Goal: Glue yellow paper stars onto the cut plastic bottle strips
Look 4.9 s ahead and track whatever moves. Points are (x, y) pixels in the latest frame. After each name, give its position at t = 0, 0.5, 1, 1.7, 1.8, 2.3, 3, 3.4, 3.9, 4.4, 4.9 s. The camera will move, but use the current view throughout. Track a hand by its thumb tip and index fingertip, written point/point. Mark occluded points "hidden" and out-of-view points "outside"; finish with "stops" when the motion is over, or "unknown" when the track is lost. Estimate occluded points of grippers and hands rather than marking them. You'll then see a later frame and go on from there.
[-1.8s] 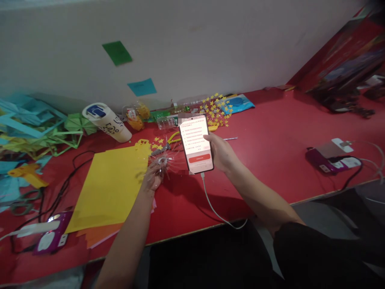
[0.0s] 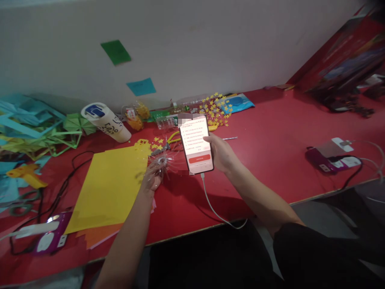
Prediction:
right hand: (203, 139)/(198, 137) (203, 138)/(198, 136) (203, 139)/(199, 136) (204, 135)/(197, 136) (204, 135)/(198, 136) (203, 136)/(199, 137) (203, 138)/(198, 136) (203, 135)/(197, 137) (199, 137)/(195, 136) (205, 139)/(199, 137) (203, 151)/(197, 140)

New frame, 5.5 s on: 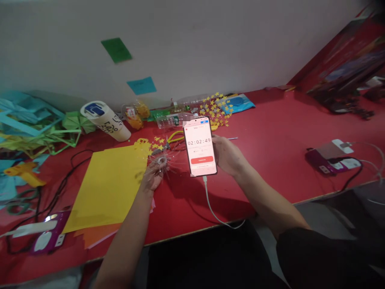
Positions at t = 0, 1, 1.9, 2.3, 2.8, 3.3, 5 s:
smartphone with white charging cable: (200, 147) (265, 148) stops
cut clear plastic bottle top with strips and yellow stars: (161, 161) (163, 160) (172, 165) (174, 166) (176, 163) (177, 162) (165, 153)
left hand: (164, 165)/(163, 158) (167, 163)/(165, 156) (170, 178)/(166, 162) (163, 174)/(159, 156) (164, 170)/(158, 156) (154, 162)/(154, 159) (170, 156)/(165, 151)
right hand: (207, 141)/(201, 137) (264, 128)/(264, 129) (185, 162)/(185, 159) (187, 162)/(188, 159) (194, 156)/(193, 150) (188, 169)/(188, 164) (170, 155)/(170, 153)

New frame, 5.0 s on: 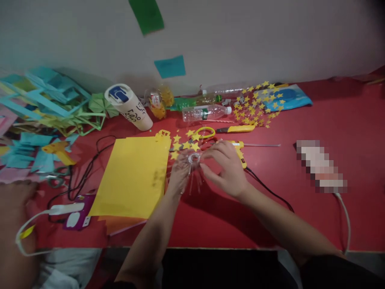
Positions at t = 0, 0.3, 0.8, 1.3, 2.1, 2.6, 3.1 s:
left hand: (198, 162)/(191, 152) (199, 162)/(192, 155) (199, 163)/(189, 157) (199, 163)/(188, 154) stops
right hand: (201, 162)/(200, 160) (203, 164)/(202, 160) (209, 163)/(206, 165) (203, 162)/(201, 162) (206, 166)/(199, 163) (202, 166)/(199, 158) (199, 171)/(197, 175)

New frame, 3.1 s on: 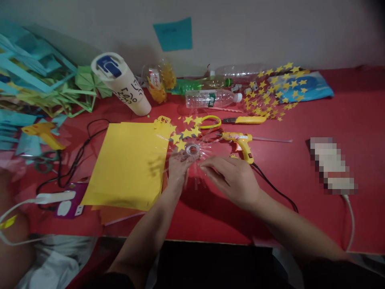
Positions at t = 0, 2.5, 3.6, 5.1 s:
cut clear plastic bottle top with strips and yellow stars: (192, 149) (196, 149) (201, 151) (196, 151)
right hand: (204, 167)/(201, 171) (217, 161)/(214, 161) (216, 160)/(213, 162) (221, 166)/(215, 166)

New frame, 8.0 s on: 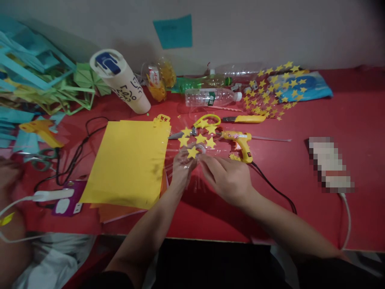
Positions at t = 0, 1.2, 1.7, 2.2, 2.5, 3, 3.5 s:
right hand: (205, 161)/(202, 161) (205, 162)/(203, 163) (205, 160)/(205, 161) (205, 166)/(204, 163) (207, 159)/(206, 153) (209, 163)/(209, 165) (205, 161)/(201, 156)

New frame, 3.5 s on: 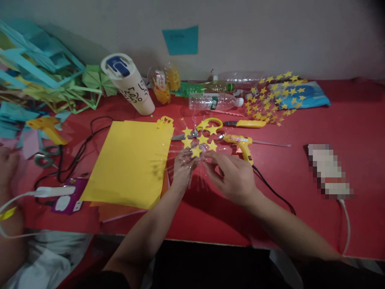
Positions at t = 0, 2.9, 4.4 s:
left hand: (201, 155)/(191, 154) (202, 156)/(194, 151) (210, 160)/(201, 149)
right hand: (208, 161)/(204, 156) (216, 165)/(206, 161) (217, 158)/(212, 158)

